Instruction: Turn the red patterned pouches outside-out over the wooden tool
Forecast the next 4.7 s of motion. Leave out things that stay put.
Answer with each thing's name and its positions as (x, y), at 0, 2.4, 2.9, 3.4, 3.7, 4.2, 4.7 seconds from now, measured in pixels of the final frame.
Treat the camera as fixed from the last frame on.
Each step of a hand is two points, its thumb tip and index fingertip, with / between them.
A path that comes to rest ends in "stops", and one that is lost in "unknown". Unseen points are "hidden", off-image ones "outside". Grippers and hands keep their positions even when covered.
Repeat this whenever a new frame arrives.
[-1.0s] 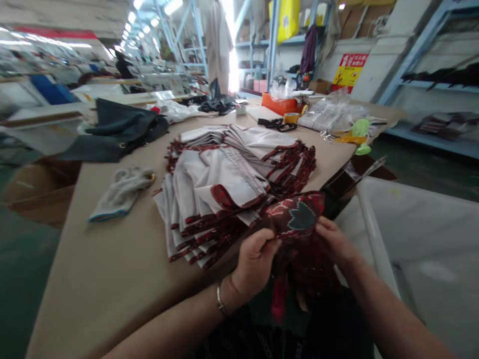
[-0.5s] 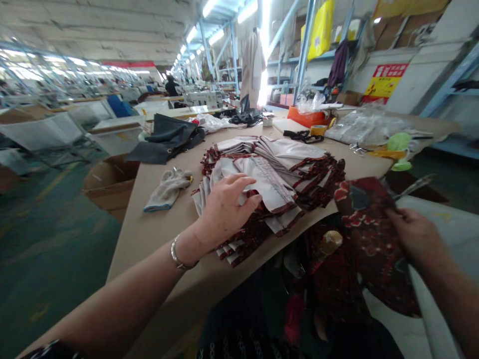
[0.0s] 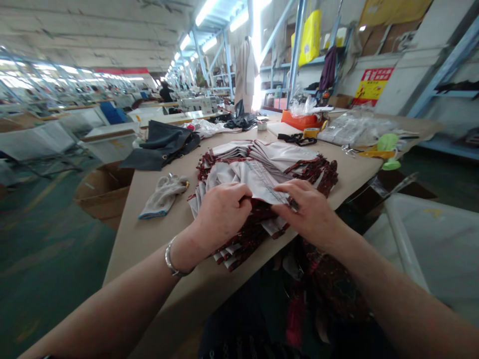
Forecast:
red patterned pouch with white lining: (254, 185) (315, 244) (339, 237) (354, 249) (336, 274) hidden hidden
red patterned pouch with white lining: hidden (251, 188) (251, 188) (251, 188) (251, 188) (254, 183) (289, 200)
left hand: (244, 199)/(251, 201) (317, 255)/(313, 238) (320, 259)/(314, 251) (249, 219)/(252, 212) (244, 209)/(251, 211) (231, 203)/(238, 201) (278, 203)/(270, 198)

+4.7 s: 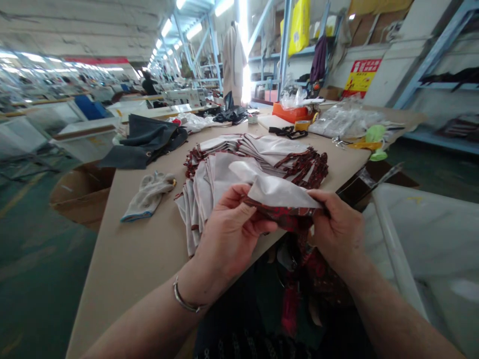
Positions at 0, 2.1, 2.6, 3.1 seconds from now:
red patterned pouch with white lining: (278, 196) (299, 249) (314, 258) (328, 266)
left hand: (264, 201)/(255, 197) (288, 246)/(291, 244) (286, 241)/(296, 224) (220, 226)/(228, 218)

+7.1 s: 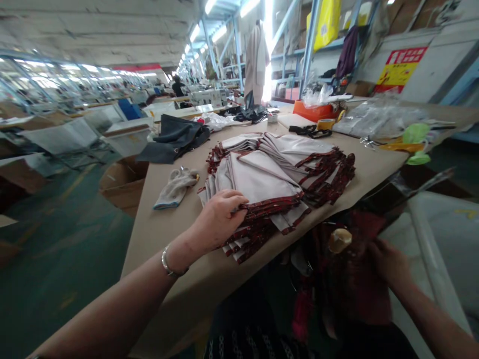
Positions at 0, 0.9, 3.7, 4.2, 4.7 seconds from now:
red patterned pouch with white lining: (263, 179) (249, 174) (339, 238) (333, 235) (385, 235)
left hand: (242, 207)/(249, 204) (237, 195)/(239, 199) (324, 221)/(329, 220) (324, 235)/(331, 239) (251, 196)/(256, 195)

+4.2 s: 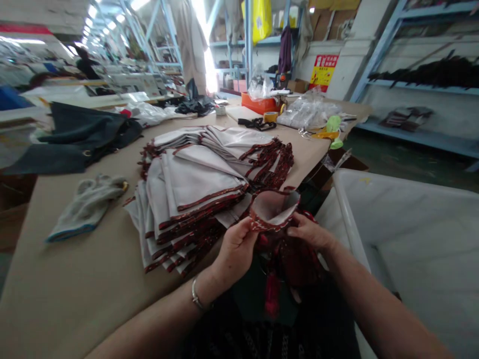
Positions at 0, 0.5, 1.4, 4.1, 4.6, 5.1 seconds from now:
red patterned pouch with white lining: (275, 221) (319, 210) hidden hidden hidden hidden
red patterned pouch with white lining: (206, 179) (206, 179) (193, 175) (274, 233) (281, 243) (290, 257)
left hand: (264, 225)/(271, 226) (184, 201)/(192, 198) (159, 205)/(168, 206) (260, 246)/(265, 244) (171, 219)/(178, 212) (175, 218)/(187, 215)
right hand: (289, 232)/(278, 216) (313, 203)/(315, 209) (226, 177)/(223, 174) (290, 236)/(280, 219) unknown

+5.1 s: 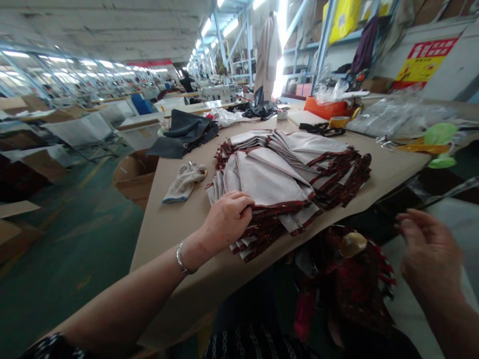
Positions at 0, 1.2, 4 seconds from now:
red patterned pouch with white lining: (271, 181) (316, 250) (321, 273)
left hand: (249, 207)/(257, 207) (350, 289)/(342, 299) (299, 275)/(298, 261)
right hand: (411, 216)/(409, 205) (371, 293)/(354, 279) (353, 250)/(336, 245)

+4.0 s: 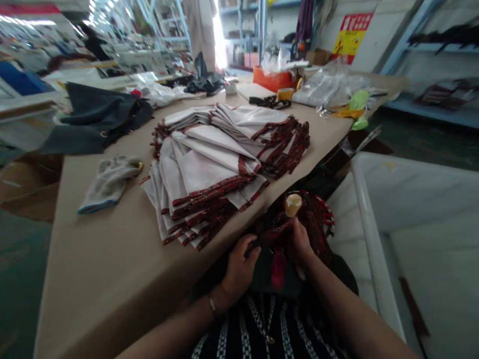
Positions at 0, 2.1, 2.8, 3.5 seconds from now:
red patterned pouch with white lining: (211, 165) hidden (196, 169) (238, 209)
right hand: (297, 212)/(286, 212) (299, 207)/(293, 202) (233, 190)/(224, 185) (279, 258)/(269, 248)

